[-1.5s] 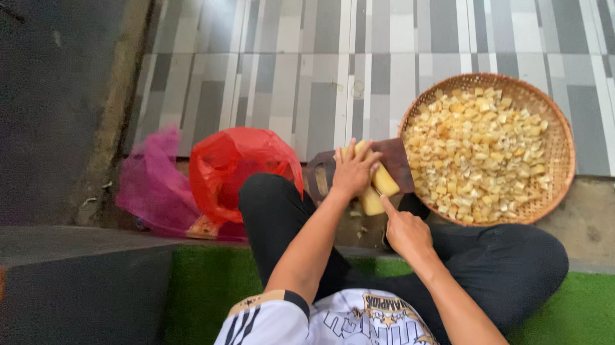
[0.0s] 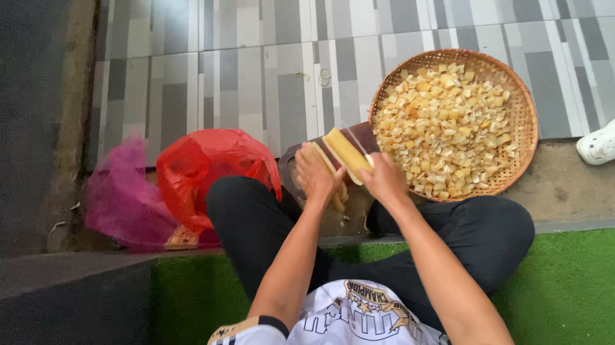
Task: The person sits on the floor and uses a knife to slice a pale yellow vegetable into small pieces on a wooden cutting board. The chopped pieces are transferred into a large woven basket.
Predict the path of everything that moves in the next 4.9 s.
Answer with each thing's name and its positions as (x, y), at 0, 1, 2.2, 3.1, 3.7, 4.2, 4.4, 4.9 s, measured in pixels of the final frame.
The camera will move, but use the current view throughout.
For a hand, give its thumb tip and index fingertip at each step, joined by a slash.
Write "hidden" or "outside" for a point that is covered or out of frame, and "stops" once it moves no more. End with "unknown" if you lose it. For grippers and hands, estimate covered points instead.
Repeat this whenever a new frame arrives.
small knife with white handle: (365, 153) (381, 163) (360, 174) (357, 166) (356, 169) (359, 176) (384, 172) (356, 166)
smooth yellow bamboo shoot half: (347, 154) (441, 155) stops
hollow pale yellow bamboo shoot half: (327, 171) (340, 160) (335, 165) (336, 163) (333, 165) (333, 165) (337, 166) (344, 161)
left hand: (343, 170)/(302, 144) (343, 172)/(338, 152) (350, 171)/(344, 154) (351, 173)/(340, 156) (349, 172)/(340, 157) (349, 174)/(338, 152) (332, 168)/(330, 156) (348, 173)/(340, 156)
right hand: (358, 169)/(370, 156) (381, 171)/(388, 171) (361, 188)/(370, 188) (359, 181)/(367, 182) (357, 184)/(365, 185) (361, 192)/(369, 192) (378, 183)/(386, 183) (358, 180)/(366, 182)

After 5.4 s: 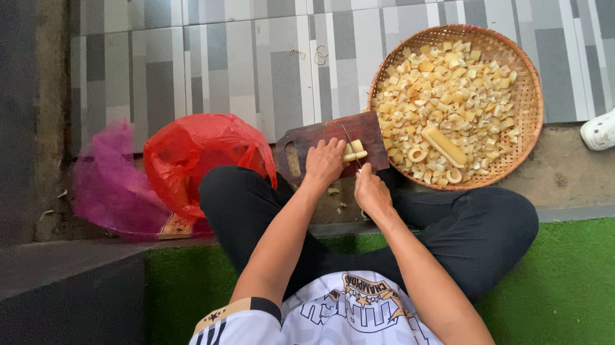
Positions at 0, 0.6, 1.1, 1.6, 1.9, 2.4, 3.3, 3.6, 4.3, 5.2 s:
small knife with white handle: (357, 160) (364, 167) (355, 158) (354, 158) (353, 159) (354, 165) (352, 158) (351, 159) (352, 162) (379, 159)
left hand: (348, 163)/(340, 148) (341, 173)/(337, 145) (345, 166)/(337, 148) (346, 165)/(338, 147) (346, 164)/(338, 147) (343, 162)/(337, 149) (345, 167)/(336, 145) (345, 166)/(337, 146) (344, 167)/(337, 146) (339, 166)/(329, 143)
right hand: (357, 173)/(366, 174) (367, 178)/(375, 178) (357, 173)/(365, 175) (354, 173)/(363, 173) (354, 174)/(362, 174) (358, 180)/(364, 179) (353, 174)/(362, 175) (352, 174)/(361, 175) (352, 176)/(359, 178) (373, 171)/(382, 170)

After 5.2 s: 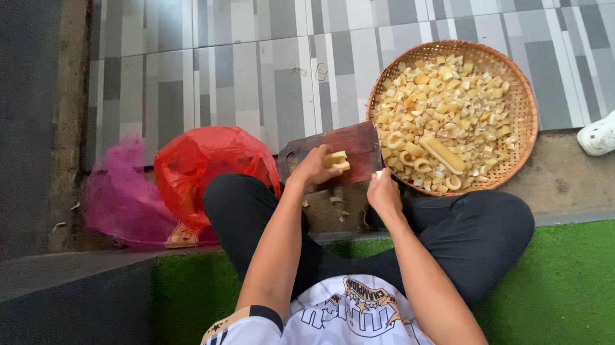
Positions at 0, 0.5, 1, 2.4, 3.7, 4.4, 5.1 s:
small knife with white handle: (378, 164) (358, 171) (366, 173) (354, 176) (358, 164) (352, 171) (352, 171)
left hand: (339, 172)/(329, 149) (331, 156)/(323, 150) (338, 164)/(330, 148) (336, 159)/(338, 144) (335, 154)/(329, 143) (333, 159)/(335, 144) (334, 160)/(337, 144)
right hand: (372, 176)/(381, 175) (357, 185)/(365, 184) (361, 189)/(367, 191) (356, 190)/(365, 192) (356, 176)/(366, 179) (353, 181)/(363, 184) (353, 180)/(362, 185)

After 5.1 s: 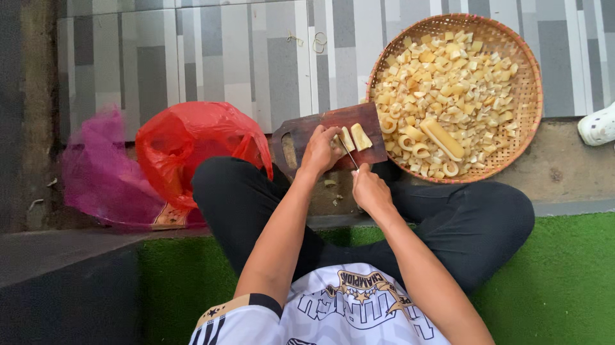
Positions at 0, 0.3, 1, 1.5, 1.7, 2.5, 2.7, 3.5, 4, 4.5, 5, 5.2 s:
small knife with white handle: (354, 161) (352, 160) (343, 169) (340, 164) (348, 163) (374, 153) (381, 153) (347, 160) (346, 158) (369, 149) (415, 146) (431, 147)
hollow pale yellow bamboo shoot half: (336, 143) (335, 147) (327, 153) (326, 157) (326, 151) (336, 148) (344, 146) (342, 155) (338, 152) hidden hidden hidden
left hand: (335, 149)/(340, 132) (332, 146)/(335, 132) (321, 152)/(314, 141) (322, 151)/(317, 140) (320, 143)/(318, 138) (337, 153)/(330, 148) (350, 140)/(354, 124) (336, 152)/(329, 153) (338, 153)/(330, 153) (354, 157)/(347, 144) (357, 149)/(348, 143) (380, 131)/(380, 112)
right hand: (354, 171)/(364, 175) (353, 169)/(363, 173) (346, 179)/(355, 183) (343, 176)/(352, 178) (347, 175)/(357, 176) (366, 162)/(371, 167) (373, 162)/(375, 171) (347, 175)/(355, 178) (352, 177)/(357, 175) (364, 163)/(371, 165) (398, 155)/(398, 160) (411, 154)/(412, 158)

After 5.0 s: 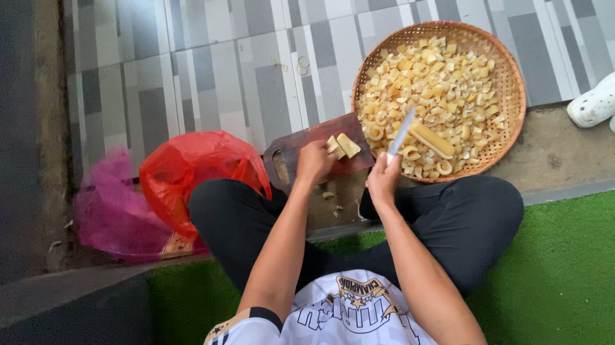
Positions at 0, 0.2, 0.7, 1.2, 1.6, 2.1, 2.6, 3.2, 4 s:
small knife with white handle: (397, 142) (412, 141) (341, 159) (340, 160) (341, 159) (359, 152) (389, 152) (352, 159) (344, 161)
wide pale yellow bamboo shoot wedge: (348, 145) (348, 145) (348, 145) (348, 145) (348, 145) (348, 145) (348, 145) (343, 151) (337, 155)
left hand: (340, 152)/(332, 147) (358, 131)/(356, 114) (328, 152)/(326, 146) (330, 152)/(327, 146) (331, 154)/(327, 150) (342, 153)/(338, 139) (387, 116)/(381, 87) (338, 149)/(335, 145) (327, 156)/(326, 152)
right hand: (382, 153)/(383, 158) (394, 151)/(396, 155) (342, 173)/(351, 174) (342, 176)/(350, 177) (344, 177)/(351, 175) (355, 165)/(363, 167) (376, 161)/(377, 164) (350, 171)/(359, 170) (345, 174)/(353, 176)

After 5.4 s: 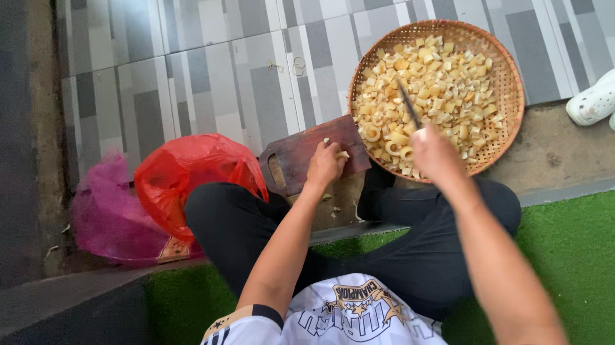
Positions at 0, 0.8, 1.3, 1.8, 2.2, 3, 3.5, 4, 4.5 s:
small knife with white handle: (414, 117) (466, 96) (464, 93) (431, 102) (345, 165) (344, 178) stops
pale yellow bamboo shoot ring: hidden hidden hidden (372, 137) (329, 160) (323, 158) (324, 158) (316, 160) (314, 160)
left hand: (345, 156)/(339, 151) (398, 155)/(393, 144) (398, 163)/(395, 149) (375, 147)/(372, 134) (326, 174)/(326, 159) (321, 170)/(327, 146) (323, 169)/(326, 145) (314, 164)/(317, 149) (312, 167)/(313, 160)
right hand: (414, 136)/(422, 138) (459, 111)/(464, 117) (459, 109)/(465, 115) (430, 118)/(435, 124) (351, 177)/(360, 179) (351, 193)/(360, 193) (354, 196)/(358, 194) (351, 192)/(359, 192) (347, 192)/(357, 193)

